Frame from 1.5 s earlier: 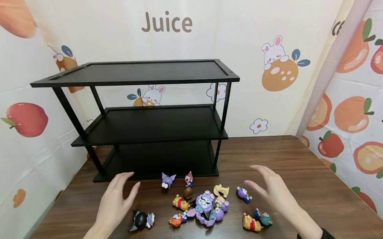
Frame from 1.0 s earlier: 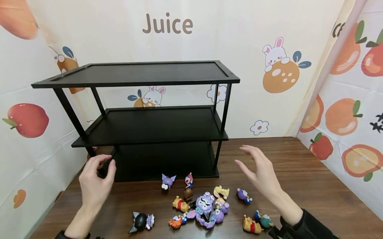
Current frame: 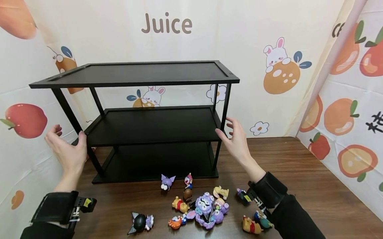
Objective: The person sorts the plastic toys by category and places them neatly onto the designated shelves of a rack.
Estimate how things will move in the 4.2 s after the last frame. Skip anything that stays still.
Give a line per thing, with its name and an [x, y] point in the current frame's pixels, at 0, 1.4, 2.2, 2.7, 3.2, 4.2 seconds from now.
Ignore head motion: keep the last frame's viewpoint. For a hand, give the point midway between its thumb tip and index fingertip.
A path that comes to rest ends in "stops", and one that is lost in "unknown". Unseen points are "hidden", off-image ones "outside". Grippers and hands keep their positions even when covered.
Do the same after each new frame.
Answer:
black three-tier rack: [155, 125] [157, 125] [177, 123] [192, 122] [203, 123] [206, 121]
left hand: [67, 128] [73, 124] [100, 123] [120, 124] [134, 124] [139, 125]
right hand: [222, 123] [222, 120] [243, 119] [261, 118] [273, 119] [282, 124]

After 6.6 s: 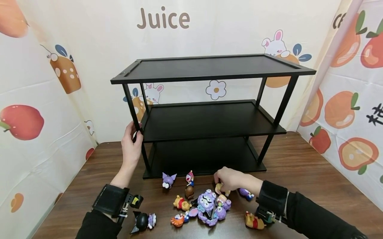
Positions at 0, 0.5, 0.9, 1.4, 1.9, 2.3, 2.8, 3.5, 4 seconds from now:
pale yellow hooded bear figurine: [221, 188] [225, 181] [229, 184] [229, 185] [229, 184] [232, 171] [252, 146] [293, 72] [290, 54]
right hand: [221, 188] [226, 181] [230, 184] [230, 187] [229, 186] [231, 174] [250, 147] [294, 72] [291, 51]

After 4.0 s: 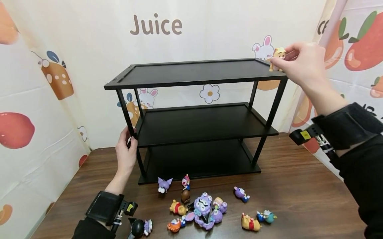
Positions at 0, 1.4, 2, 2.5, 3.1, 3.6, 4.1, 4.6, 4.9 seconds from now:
right hand: [279, 56] [276, 58] [288, 49] [276, 98] [246, 170] [240, 213] [245, 227] [247, 227] [251, 222]

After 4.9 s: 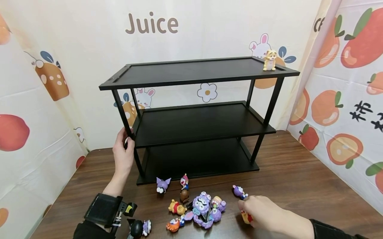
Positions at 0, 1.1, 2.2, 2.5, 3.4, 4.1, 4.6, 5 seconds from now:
Winnie the Pooh figurine hugging a pink toy: [247, 217] [243, 218] [240, 214] [239, 212] [238, 213] [238, 210] stops
right hand: [249, 221] [243, 222] [241, 218] [238, 216] [239, 217] [237, 215] stops

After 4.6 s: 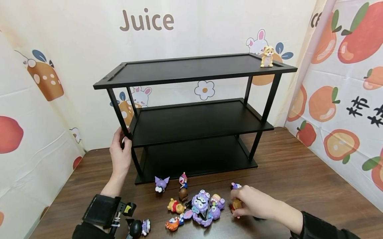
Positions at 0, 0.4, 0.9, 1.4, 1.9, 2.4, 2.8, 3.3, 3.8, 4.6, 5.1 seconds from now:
Winnie the Pooh figurine hugging a pink toy: [236, 208] [236, 208] [236, 202] [237, 172] [242, 112] [240, 57] [235, 53] [233, 57] [230, 58] stops
right hand: [233, 213] [235, 211] [235, 206] [235, 173] [240, 111] [238, 51] [233, 47] [232, 52] [230, 52] [228, 51] [236, 52]

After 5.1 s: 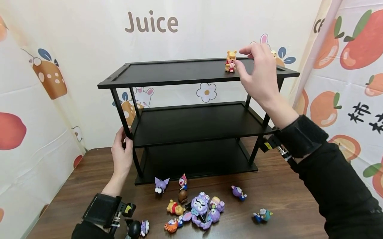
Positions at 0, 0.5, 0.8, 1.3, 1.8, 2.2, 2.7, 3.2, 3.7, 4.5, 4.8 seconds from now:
left hand: [125, 131] [125, 132] [125, 132] [125, 132] [125, 132] [125, 132] [123, 135] [153, 162] [178, 200] [178, 212] [176, 207]
right hand: [239, 55] [254, 83] [266, 101] [275, 121] [267, 130] stops

